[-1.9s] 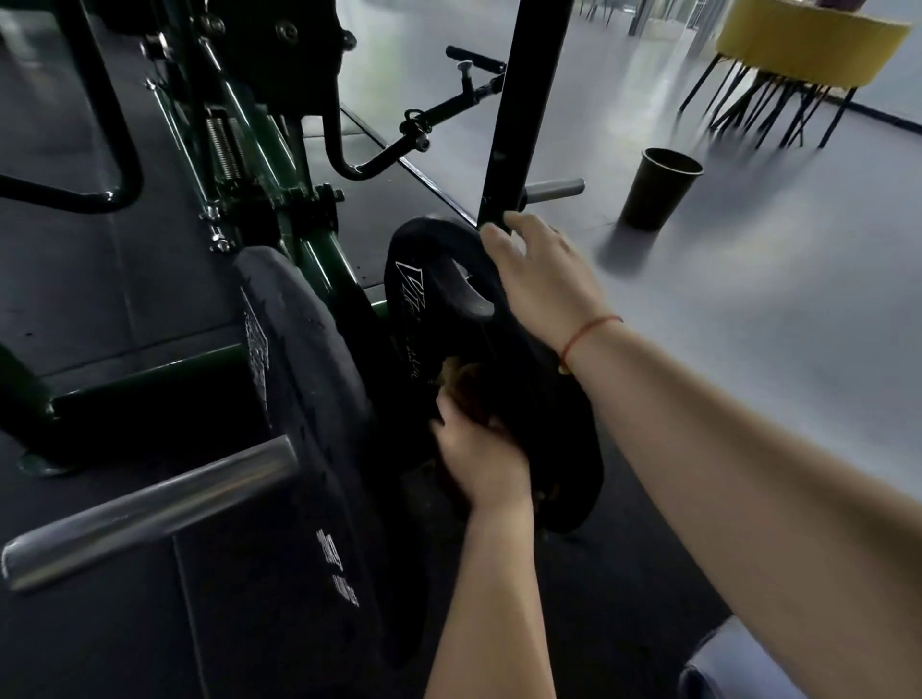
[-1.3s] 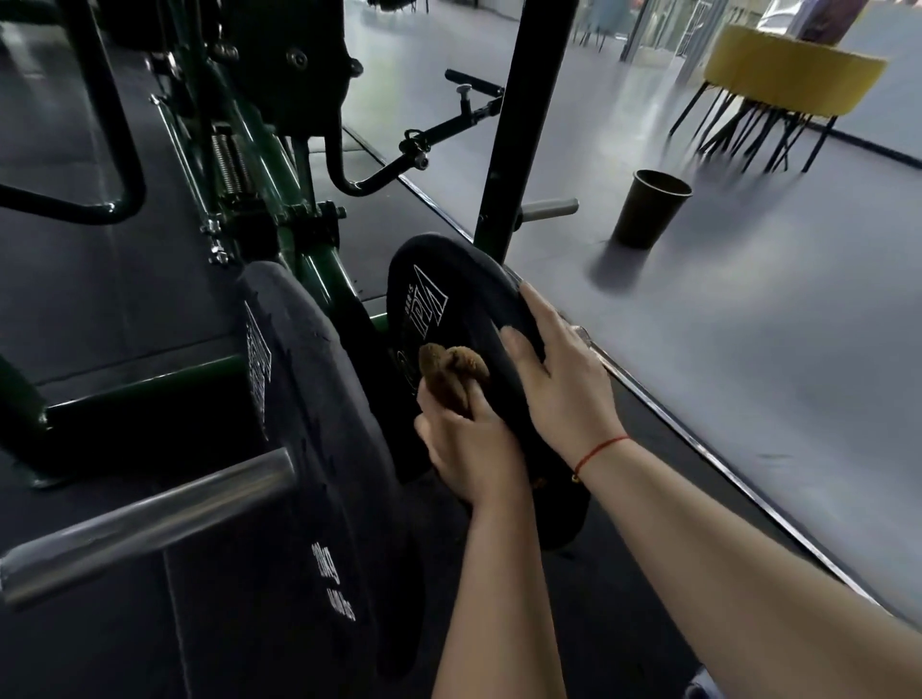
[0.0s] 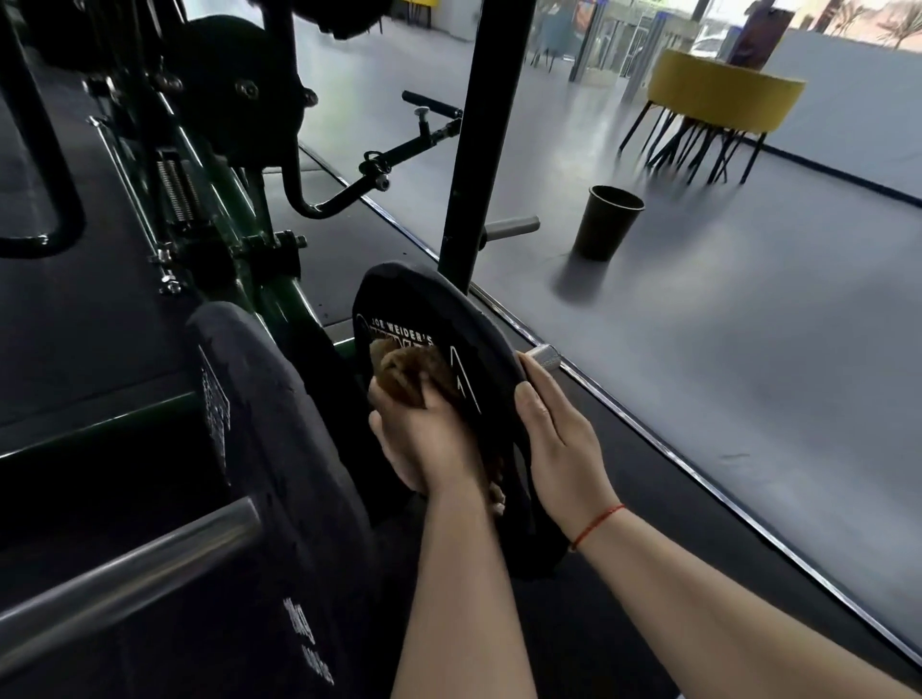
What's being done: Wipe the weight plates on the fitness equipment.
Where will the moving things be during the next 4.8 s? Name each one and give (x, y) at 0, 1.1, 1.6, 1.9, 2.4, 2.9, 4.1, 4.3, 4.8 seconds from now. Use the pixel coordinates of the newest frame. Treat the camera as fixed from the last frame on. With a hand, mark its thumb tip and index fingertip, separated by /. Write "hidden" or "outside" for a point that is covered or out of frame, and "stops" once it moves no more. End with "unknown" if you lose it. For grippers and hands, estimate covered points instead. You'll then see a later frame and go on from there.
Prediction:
brown cloth: (409, 369) (397, 337) (417, 407) (418, 370) (395, 375) (449, 419) (382, 455) (379, 454) (393, 456)
left hand: (417, 372)/(383, 372) (411, 346)/(378, 340) (426, 410)/(405, 412) (431, 374)/(404, 362) (408, 375)/(378, 367) (452, 404)/(438, 401) (379, 346)/(382, 389) (371, 353)/(352, 396) (382, 352)/(344, 375)
right hand: (519, 387)/(510, 354) (502, 346)/(493, 331) (455, 275)/(462, 289) (460, 299)/(459, 288) (525, 400)/(522, 357) (534, 416)/(531, 366) (480, 626)/(456, 616) outside/(474, 650) (440, 666)/(446, 596)

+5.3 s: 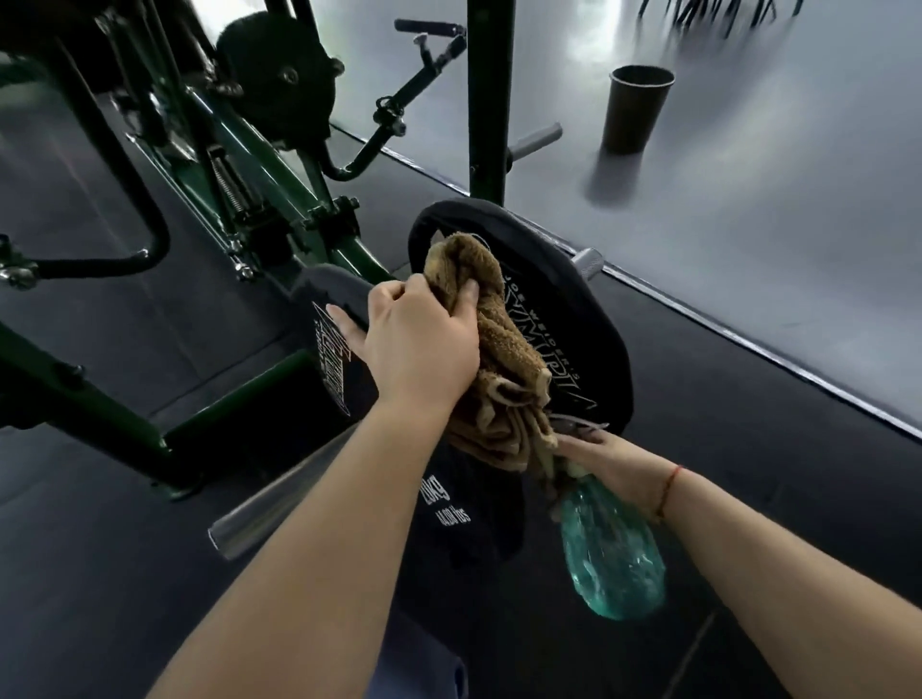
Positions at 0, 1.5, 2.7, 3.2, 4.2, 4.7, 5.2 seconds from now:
brown cloth: (497, 353) (486, 346) (477, 350) (532, 361) (428, 317) (471, 387) (475, 338)
teal spray bottle: (605, 536) (603, 481) (600, 565) (588, 558) (588, 558) (588, 558) hidden
black Olympia weight plate: (432, 450) (432, 450) (432, 450) (432, 450) (433, 431) (416, 426) (414, 414)
left hand: (464, 279)/(426, 292) (462, 248)/(475, 266) (448, 267)/(429, 290) (548, 254)/(490, 303) (394, 285)/(352, 264) (375, 282)/(363, 264) (375, 258)/(388, 288)
right hand: (535, 436)/(521, 438) (525, 389)/(511, 403) (569, 520)/(581, 540) (573, 270)/(520, 327) (418, 334)/(422, 316) (466, 407)/(448, 373) (463, 342)/(459, 298)

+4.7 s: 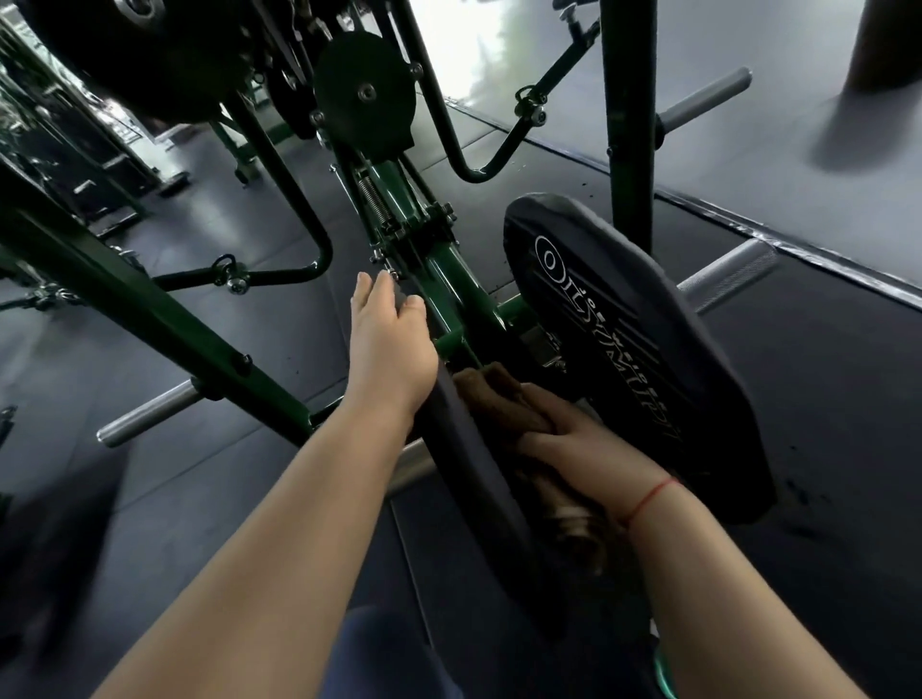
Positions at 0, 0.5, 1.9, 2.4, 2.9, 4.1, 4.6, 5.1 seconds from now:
brown cloth: (511, 425) (485, 374) (498, 425) (541, 475) (528, 480) (508, 423) (531, 502) (520, 460)
black Olympia weight plate: (468, 454) (457, 445) (471, 477) (463, 455) (467, 459) (455, 444) (462, 457) (483, 484)
left hand: (411, 298)/(411, 277) (400, 274)/(416, 305) (426, 305)/(413, 282) (418, 292)/(407, 273) (426, 299)/(416, 276) (419, 293)/(415, 267) (419, 304)/(434, 293) (456, 371)/(389, 320)
right hand: (500, 449)/(485, 405) (468, 378)/(470, 322) (489, 438)/(494, 406) (539, 489)/(518, 431) (517, 476)/(508, 446) (494, 402)/(481, 376) (532, 495)/(524, 454) (515, 459)/(510, 446)

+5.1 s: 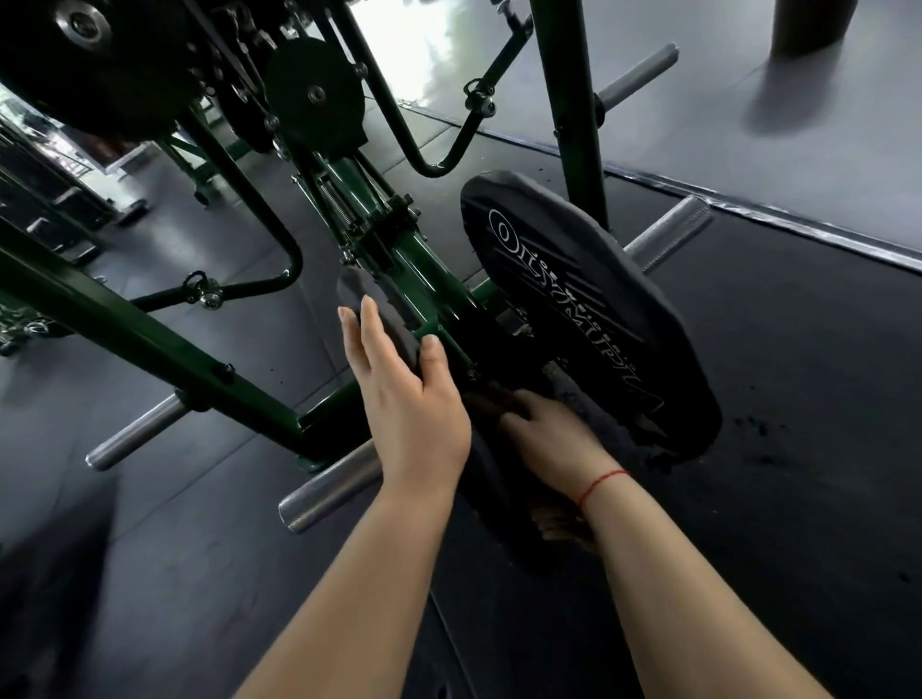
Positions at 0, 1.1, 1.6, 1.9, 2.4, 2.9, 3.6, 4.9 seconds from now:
brown cloth: (497, 418) (486, 365) (486, 399) (529, 454) (552, 507) (479, 376) (554, 393) (514, 437)
black Olympia weight plate: (464, 440) (451, 425) (453, 430) (455, 432) (457, 437) (442, 421) (456, 426) hidden
left hand: (426, 336)/(360, 297) (384, 293)/(353, 272) unknown
right hand: (492, 417)/(488, 408) (468, 374)/(460, 314) (497, 416)/(469, 369) (533, 466)/(505, 426) (523, 440)/(518, 423) (467, 379)/(441, 311) (532, 386)/(518, 333) (494, 420)/(472, 381)

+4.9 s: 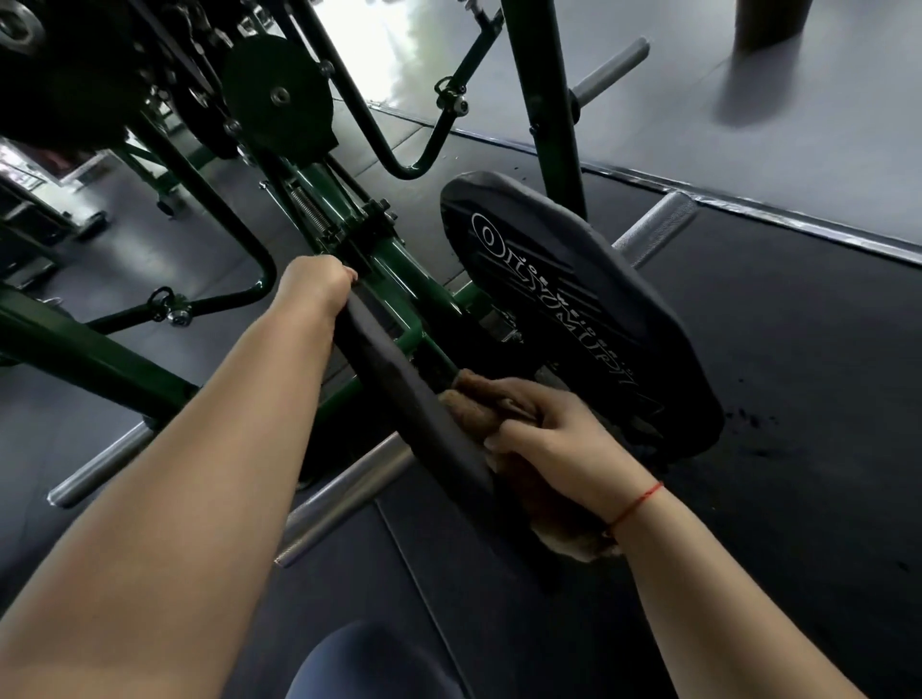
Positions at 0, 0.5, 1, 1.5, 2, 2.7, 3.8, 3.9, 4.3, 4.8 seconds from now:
brown cloth: (511, 454) (442, 360) (560, 496) (583, 571) (474, 396) (565, 532) (568, 530) (504, 445) (590, 577) (533, 456)
black Olympia weight plate: hidden hidden (429, 421) (454, 456) (439, 438) (444, 441) (444, 441) (440, 438) (439, 449) (442, 438)
right hand: (490, 437)/(464, 397) (415, 342)/(408, 289) (545, 495)/(500, 441) (516, 480)/(508, 449) (454, 411)/(442, 362) (486, 448)/(468, 414) (492, 444)/(481, 436) (481, 425)/(465, 405) (519, 489)/(513, 459) (520, 452)/(484, 392)

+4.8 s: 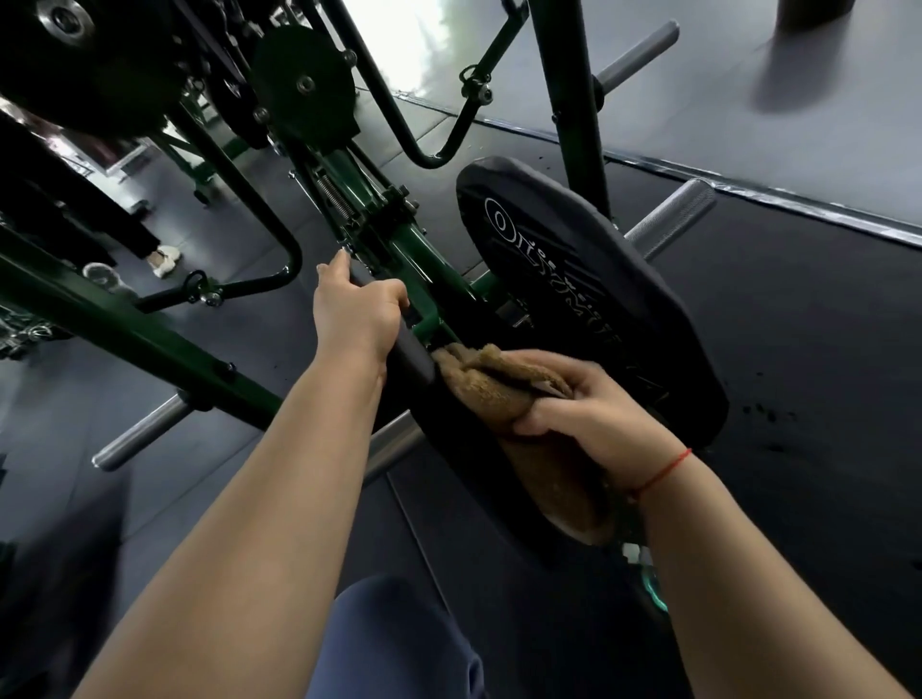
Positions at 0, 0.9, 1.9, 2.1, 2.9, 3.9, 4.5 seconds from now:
brown cloth: (530, 429) (569, 470) (575, 548) (484, 392) (569, 504) (546, 499) (513, 427)
left hand: (406, 296)/(345, 250) (387, 277)/(366, 268) (393, 300)/(399, 259) (391, 299)/(399, 256) (390, 293)/(396, 255) (386, 283)/(399, 250) (389, 282)/(409, 268)
right hand: (519, 425)/(486, 367) (571, 480)/(522, 443) (513, 451)/(498, 423) (481, 408)/(462, 367) (506, 450)/(498, 430) (476, 430)/(482, 401) (458, 358)/(469, 339)

